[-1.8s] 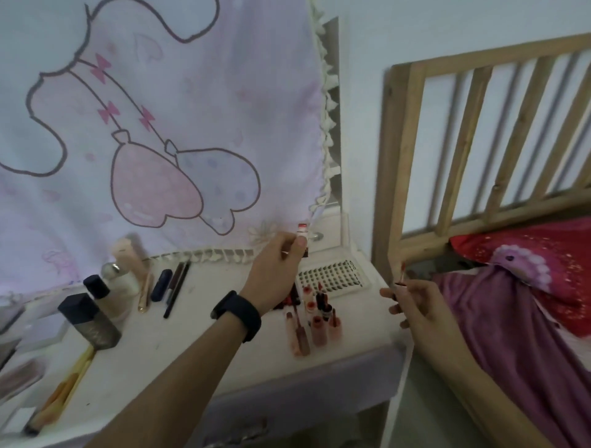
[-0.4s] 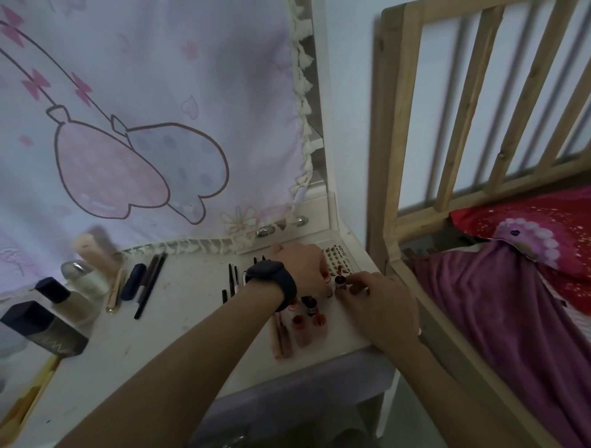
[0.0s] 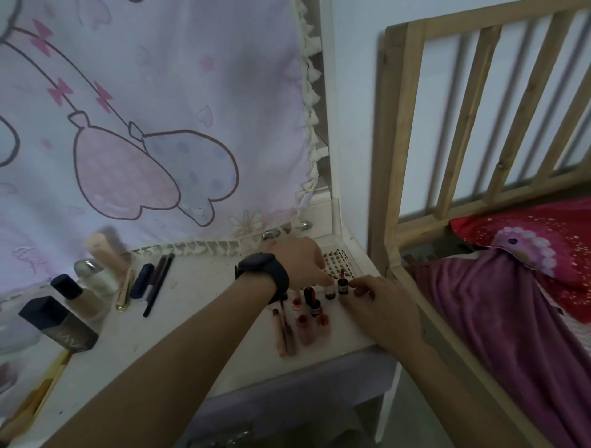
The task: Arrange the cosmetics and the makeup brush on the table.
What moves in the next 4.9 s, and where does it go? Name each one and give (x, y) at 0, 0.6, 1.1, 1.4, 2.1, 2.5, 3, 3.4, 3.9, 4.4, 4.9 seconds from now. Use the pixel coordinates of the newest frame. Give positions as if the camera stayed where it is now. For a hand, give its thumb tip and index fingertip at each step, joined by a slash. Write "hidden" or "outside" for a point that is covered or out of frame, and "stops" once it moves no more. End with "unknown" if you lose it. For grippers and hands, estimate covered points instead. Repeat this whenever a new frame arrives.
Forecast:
long black makeup pencil: (158, 286) (158, 286) (158, 286) (158, 286) (155, 328) (145, 366) (146, 402) (149, 446) outside outside (138, 363)
clear pencil cap: hidden hidden hidden hidden (169, 303) (172, 337) (174, 380) (170, 428) hidden hidden hidden
left hand: (333, 277)/(316, 273) (201, 320)/(204, 309) (146, 342)/(145, 320) (154, 322)/(155, 316) (106, 367)/(108, 365) (72, 423)/(85, 413) (143, 409)/(149, 389) outside outside outside (128, 379)/(144, 356)
right hand: (341, 292)/(346, 282) (278, 323)/(268, 312) (168, 383)/(178, 374) (170, 382)/(178, 373) (176, 381)/(179, 369) (175, 336)/(186, 354) (168, 358)/(183, 403) (177, 386)/(192, 442) outside outside (196, 400)/(179, 407)

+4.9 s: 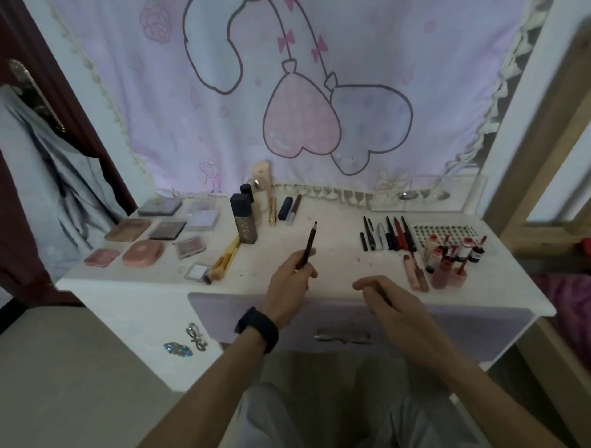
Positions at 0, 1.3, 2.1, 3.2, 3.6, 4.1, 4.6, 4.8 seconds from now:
long black makeup pencil: (306, 256) (347, 234) (356, 229) (351, 229) stops
clear pencil cap: hidden hidden hidden hidden hidden (334, 276) (332, 276) (328, 265)
left hand: (306, 262)/(317, 251) (355, 236)/(347, 238) (359, 227)/(352, 225) (354, 268)/(349, 269) (351, 274)/(351, 274) (340, 274)/(337, 276) (326, 266)/(325, 272) (329, 262)/(324, 256)
right hand: (365, 287)/(352, 287) (364, 275)/(367, 289) (363, 277)/(368, 289) (354, 278)/(357, 258) (343, 286)/(340, 261) (331, 289)/(330, 264) (340, 278)/(339, 276) (337, 272)/(337, 273)

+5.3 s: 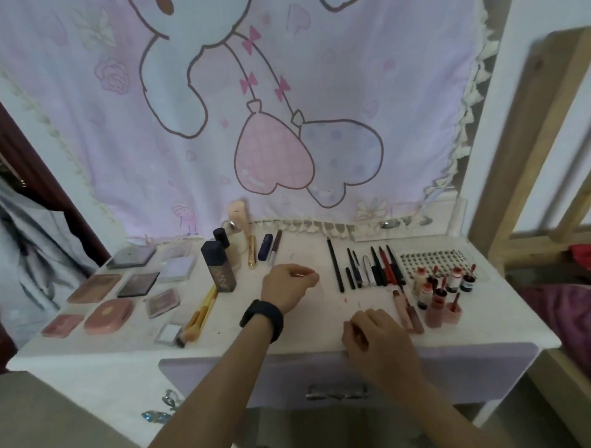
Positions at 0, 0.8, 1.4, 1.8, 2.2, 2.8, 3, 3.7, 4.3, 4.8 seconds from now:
reddish-brown lip gloss tube: (276, 241) (276, 241) (276, 241) (276, 241) (276, 241) (276, 241) (276, 241) (302, 251) (295, 305) (311, 328)
lip gloss wand with silver handle: (272, 258) (272, 258) (272, 258) (272, 258) (272, 258) (272, 258) (278, 263) (307, 287) (339, 313) (349, 325)
left hand: (317, 272)/(316, 273) (342, 267)/(334, 270) (348, 261)/(338, 263) (347, 262)/(339, 258) (343, 260)/(338, 260) (285, 270)/(281, 257) (286, 264)/(279, 264) (297, 272)/(301, 274) (328, 317)/(326, 312) (320, 339)/(321, 323)
right hand: (348, 325)/(354, 334) (341, 329)/(346, 322) (341, 328)/(347, 322) (341, 329)/(347, 323) (341, 329)/(347, 323) (342, 332)/(347, 324) (341, 333)/(346, 324) (342, 332)/(346, 326) (344, 302)/(335, 335) (349, 309)/(358, 347)

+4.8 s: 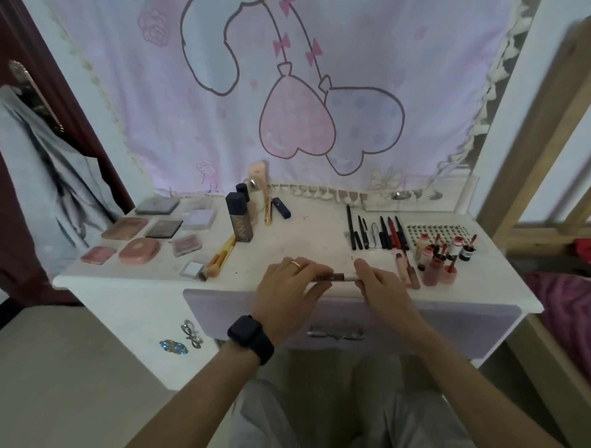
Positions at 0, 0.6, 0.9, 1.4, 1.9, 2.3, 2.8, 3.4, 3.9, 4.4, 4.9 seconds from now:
reddish-brown lip gloss tube: (319, 276) (319, 286) (316, 290) (313, 288) (312, 285) (313, 284) (313, 281) (303, 281) (300, 279) (293, 262) (348, 276)
lip gloss wand with silver handle: (353, 277) (351, 281) (349, 285) (345, 285) (348, 281) (352, 278) (354, 271) (361, 263) (369, 259) (409, 241) (416, 281)
left hand: (327, 279)/(329, 267) (329, 278)/(337, 291) (326, 282)/(330, 292) (321, 283)/(327, 287) (318, 281)/(323, 283) (317, 278)/(324, 282) (316, 274)/(328, 283) (305, 272)/(318, 283) (300, 270)/(314, 281) (289, 257)/(303, 263) (355, 261)/(346, 262)
right hand: (355, 258)/(359, 291) (352, 265)/(358, 291) (349, 265)/(348, 280) (344, 270)/(346, 285) (348, 279)/(346, 274) (349, 278)/(348, 272) (356, 266)/(350, 268) (362, 262)/(354, 259) (369, 259)/(362, 255) (417, 242)/(411, 236) (413, 282)/(416, 280)

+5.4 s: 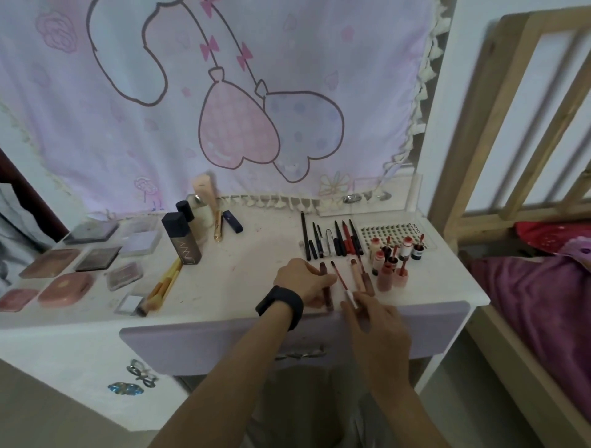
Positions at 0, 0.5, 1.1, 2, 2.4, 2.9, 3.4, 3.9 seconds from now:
navy lipstick cap: (227, 216) (227, 216) (227, 216) (227, 216) (227, 216) (227, 216) (225, 215) (242, 220)
left hand: (336, 275)/(324, 283) (336, 272)/(327, 276) (336, 278)/(332, 276) (339, 277)/(329, 272) (310, 281)/(309, 273) (248, 283)/(245, 271) (251, 231)/(244, 220) (246, 231)/(241, 225)
right hand: (345, 309)/(357, 297) (337, 312)/(349, 296) (344, 313)/(349, 293) (342, 311)/(349, 294) (347, 320)/(352, 298) (266, 286)/(261, 271) (257, 294)/(257, 285) (258, 295)/(258, 284)

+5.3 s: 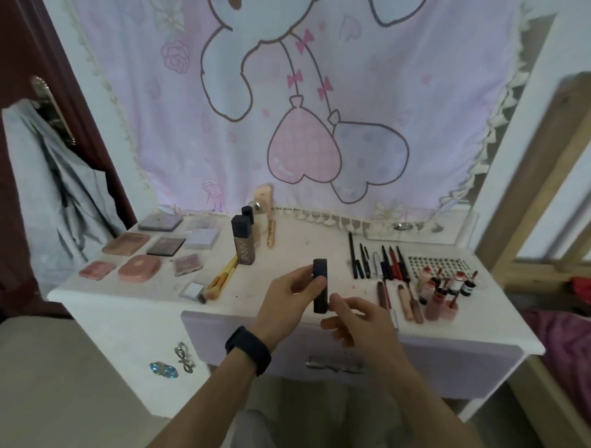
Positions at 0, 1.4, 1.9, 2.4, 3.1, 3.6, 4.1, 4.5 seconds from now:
navy lipstick with white tip: (320, 299) (374, 278) (493, 325) (530, 304) (484, 296) stops
navy lipstick cap: (319, 270) (314, 268) (397, 279) (475, 273) (465, 298) stops
left hand: (323, 278)/(324, 262) (316, 271)/(319, 260) (398, 272)/(389, 266) (486, 277)/(474, 267) (474, 294)/(454, 286) (470, 293)/(457, 281) (471, 291)/(455, 280) (475, 266)/(459, 263)
right hand: (337, 292)/(330, 303) (382, 284)/(366, 277) (498, 338)/(475, 323) (523, 311)/(525, 302) (484, 302)/(482, 288) (484, 305)/(482, 297) (481, 303)/(480, 296) (488, 307)/(492, 292)

